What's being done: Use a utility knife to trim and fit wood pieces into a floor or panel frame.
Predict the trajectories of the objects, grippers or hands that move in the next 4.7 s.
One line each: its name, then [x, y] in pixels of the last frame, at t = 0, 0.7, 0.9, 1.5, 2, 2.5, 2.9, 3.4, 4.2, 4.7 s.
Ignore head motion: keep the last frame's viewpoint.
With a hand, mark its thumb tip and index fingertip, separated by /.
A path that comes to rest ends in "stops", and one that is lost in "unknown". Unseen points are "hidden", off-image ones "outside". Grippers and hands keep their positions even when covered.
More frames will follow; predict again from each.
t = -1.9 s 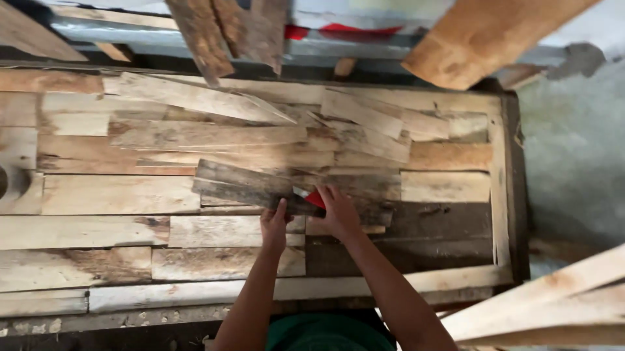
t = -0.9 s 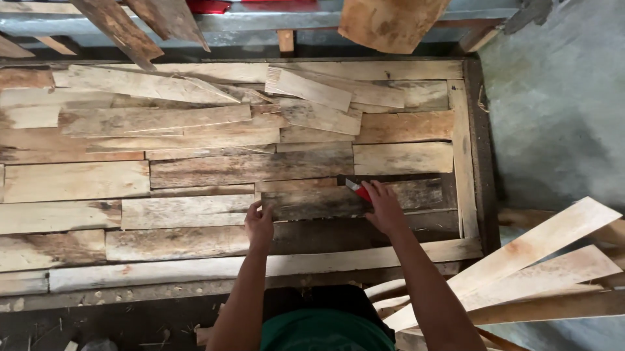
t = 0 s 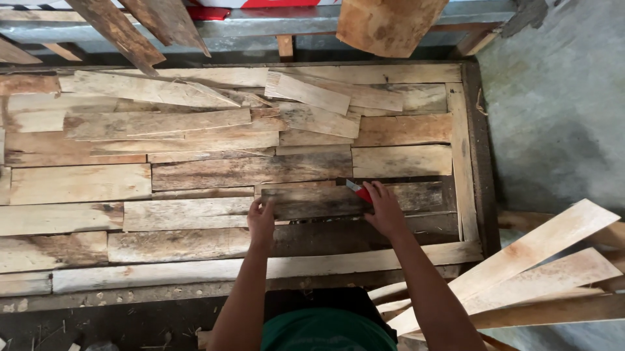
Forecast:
red utility knife: [359, 191] [361, 191] [362, 190] [367, 188] [372, 187] [362, 177] [351, 172] [343, 179] [349, 168] [366, 199]
long dark weathered wood strip: [352, 200] [354, 200] [355, 200] [360, 198] [362, 197] [360, 200] [341, 187] [333, 193] [327, 174] [343, 194]
left hand: [272, 199]/[269, 199] [275, 203]/[278, 201] [277, 206]/[274, 198] [281, 206]/[279, 196] [281, 206]/[273, 194] [269, 198]/[269, 188] [284, 180]/[285, 179] [280, 176]/[281, 177] [301, 174]/[294, 164] [321, 219]/[320, 185]
right hand: [365, 217]/[366, 184] [364, 218]/[368, 184] [367, 217]/[369, 182] [372, 215]/[374, 181] [371, 215]/[379, 180] [360, 193]/[367, 173] [357, 187]/[355, 171] [340, 189]/[341, 175] [338, 174]/[343, 168] [354, 199]/[354, 201]

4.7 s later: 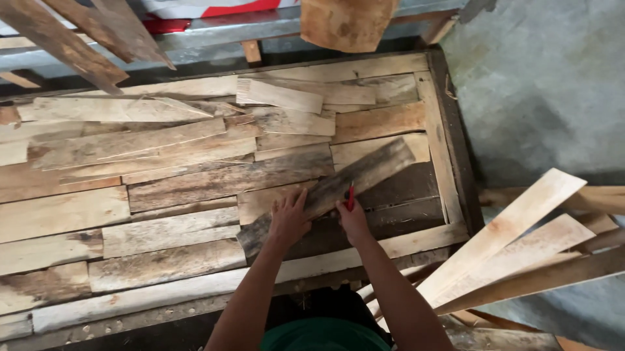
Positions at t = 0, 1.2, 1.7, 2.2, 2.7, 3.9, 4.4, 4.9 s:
red utility knife: [351, 197] [359, 200] [413, 173] [418, 172] [415, 176] stops
long dark weathered wood strip: [327, 195] [342, 190] [342, 186] stops
left hand: [309, 223]/[304, 189] [324, 211]/[330, 181] [324, 203]/[331, 178] [324, 205]/[329, 178] [323, 203]/[329, 180] [303, 208]/[298, 182] [307, 205]/[307, 189] [299, 207]/[305, 189]
right hand: [339, 199]/[339, 201] [353, 202]/[356, 210] [409, 181]/[420, 168] [413, 180]/[421, 169] [413, 182]/[422, 171] [411, 183]/[421, 172] [410, 184]/[419, 172] [409, 185]/[417, 175]

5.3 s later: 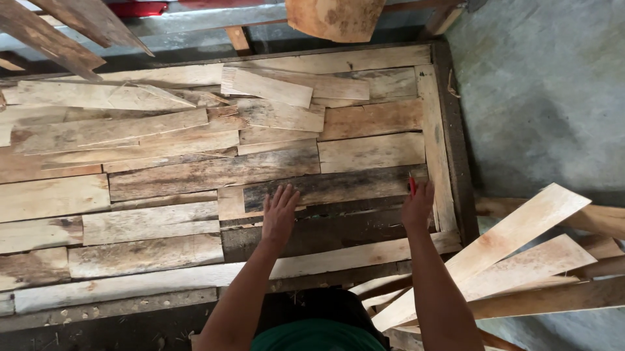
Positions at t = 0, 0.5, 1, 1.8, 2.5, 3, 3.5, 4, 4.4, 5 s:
red utility knife: [412, 184] [413, 184] [413, 184] [413, 184] [315, 195] [306, 196] [306, 197] [310, 197] [306, 199] [308, 205]
right hand: [409, 193]/[419, 181] [410, 193]/[422, 180] [410, 194]/[421, 179] [411, 193]/[419, 183] [315, 206]/[320, 185] [307, 211]/[312, 189] [306, 211]/[311, 190] [314, 209]/[314, 186] [311, 208]/[311, 187] [311, 221]/[312, 196]

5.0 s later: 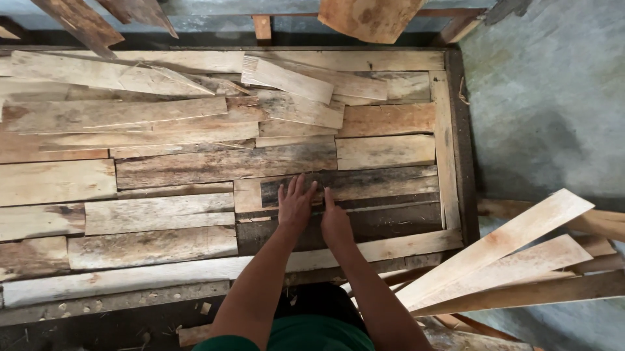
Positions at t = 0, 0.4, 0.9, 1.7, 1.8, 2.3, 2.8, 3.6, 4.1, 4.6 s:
red utility knife: [324, 197] [327, 205] [333, 197] [327, 189] [327, 189] [328, 197] [334, 210] [327, 188] [334, 217] [346, 173]
right hand: [327, 212]/[329, 188] [328, 225]/[331, 199] [333, 214]/[336, 190] [328, 201]/[331, 178] [328, 201]/[332, 178] [330, 202]/[331, 179] [335, 229]/[337, 205] [331, 201]/[333, 180] [336, 236]/[339, 211] [342, 182]/[342, 179]

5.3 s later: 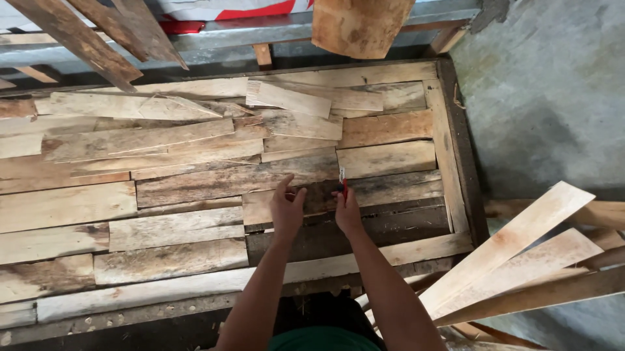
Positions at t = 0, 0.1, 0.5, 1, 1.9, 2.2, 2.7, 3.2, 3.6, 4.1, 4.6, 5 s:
red utility knife: [344, 184] [344, 185] [342, 183] [344, 187] [334, 193] [333, 198] [336, 199] [331, 199] [329, 199] [314, 187] [269, 175] [261, 162]
short dark wood offcut: [308, 198] [304, 191] [277, 176] [273, 164] [277, 150] stops
left hand: [304, 190]/[294, 176] [288, 185]/[280, 175] [253, 194]/[253, 188] [233, 171]/[222, 161] [248, 229]/[242, 224] [251, 229]/[244, 221] [250, 231]/[242, 220] [251, 231]/[246, 220] [247, 230]/[245, 220] [224, 204]/[223, 202] [203, 162]/[201, 163] [187, 154]/[189, 157]
right hand: [339, 193]/[336, 192] [339, 193]/[336, 192] [339, 192]/[337, 192] [340, 194]/[339, 192] [331, 203]/[332, 200] [330, 203]/[331, 199] [333, 207]/[335, 202] [329, 207]/[329, 202] [328, 206]/[328, 201] [312, 198]/[315, 193] [263, 187]/[266, 186] [251, 172]/[255, 158]

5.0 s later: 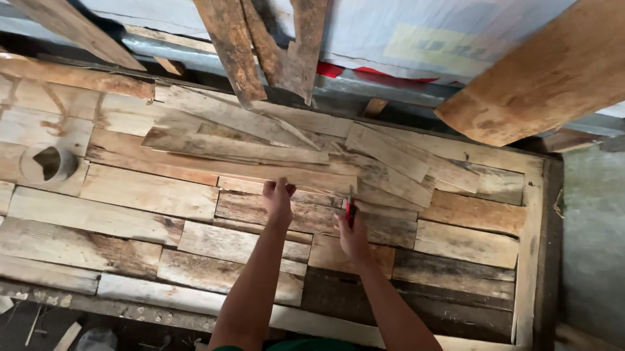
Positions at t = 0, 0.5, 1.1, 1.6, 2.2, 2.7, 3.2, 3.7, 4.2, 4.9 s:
red utility knife: [351, 208] [357, 207] [343, 197] [345, 191] [363, 197] [381, 210] [404, 205] [385, 222] [332, 259] [363, 292]
long pale wood strip: [257, 186] [257, 186] [257, 186] [276, 178] [303, 179] [295, 196] [306, 192] [311, 204] [323, 261] [357, 301]
tan wood strip: [259, 171] [253, 168] [264, 151] [256, 158] stops
left hand: [283, 177]/[283, 180] [284, 182]/[279, 181] [286, 173]/[277, 160] [283, 177]/[269, 180] [295, 175]/[293, 175] [276, 193]/[274, 196] [299, 186]/[298, 187] [293, 199]/[299, 201] [298, 248]/[302, 255] [280, 268]/[242, 271]
right hand: [339, 215]/[345, 200] [349, 212]/[349, 198] [333, 200]/[336, 191] [337, 196]/[337, 188] [352, 201]/[349, 198] [369, 206]/[364, 213] [392, 205]/[394, 203] [376, 222]/[386, 215] [325, 283]/[340, 250] [361, 315]/[370, 285]

